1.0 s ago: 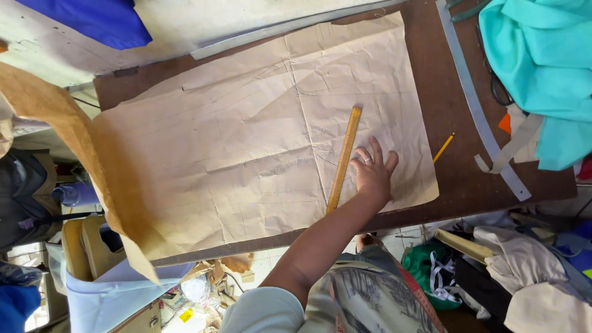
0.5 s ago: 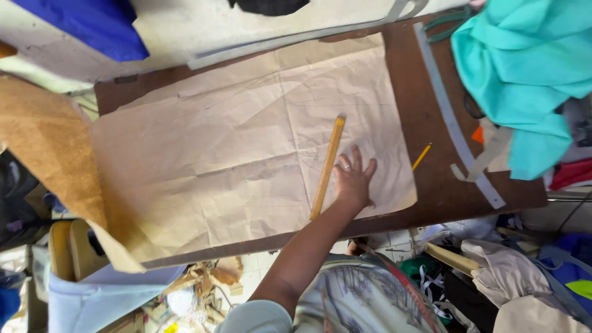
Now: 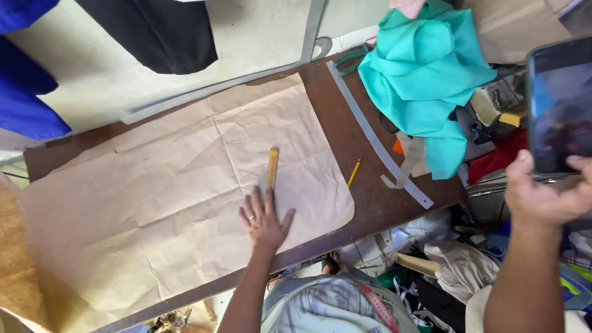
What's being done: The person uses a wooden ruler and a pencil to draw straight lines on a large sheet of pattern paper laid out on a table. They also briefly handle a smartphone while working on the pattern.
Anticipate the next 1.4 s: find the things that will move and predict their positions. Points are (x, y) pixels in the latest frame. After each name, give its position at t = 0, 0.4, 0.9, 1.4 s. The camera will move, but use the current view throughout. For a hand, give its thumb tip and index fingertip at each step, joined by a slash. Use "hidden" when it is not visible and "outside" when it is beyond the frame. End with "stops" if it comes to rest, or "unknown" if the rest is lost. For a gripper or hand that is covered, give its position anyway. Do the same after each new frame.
smartphone in a dark green case: hidden (576, 100) (591, 109) outside
left hand: (294, 209)/(270, 187) (290, 215)/(267, 194) (287, 223)/(265, 195) (288, 219)/(266, 195)

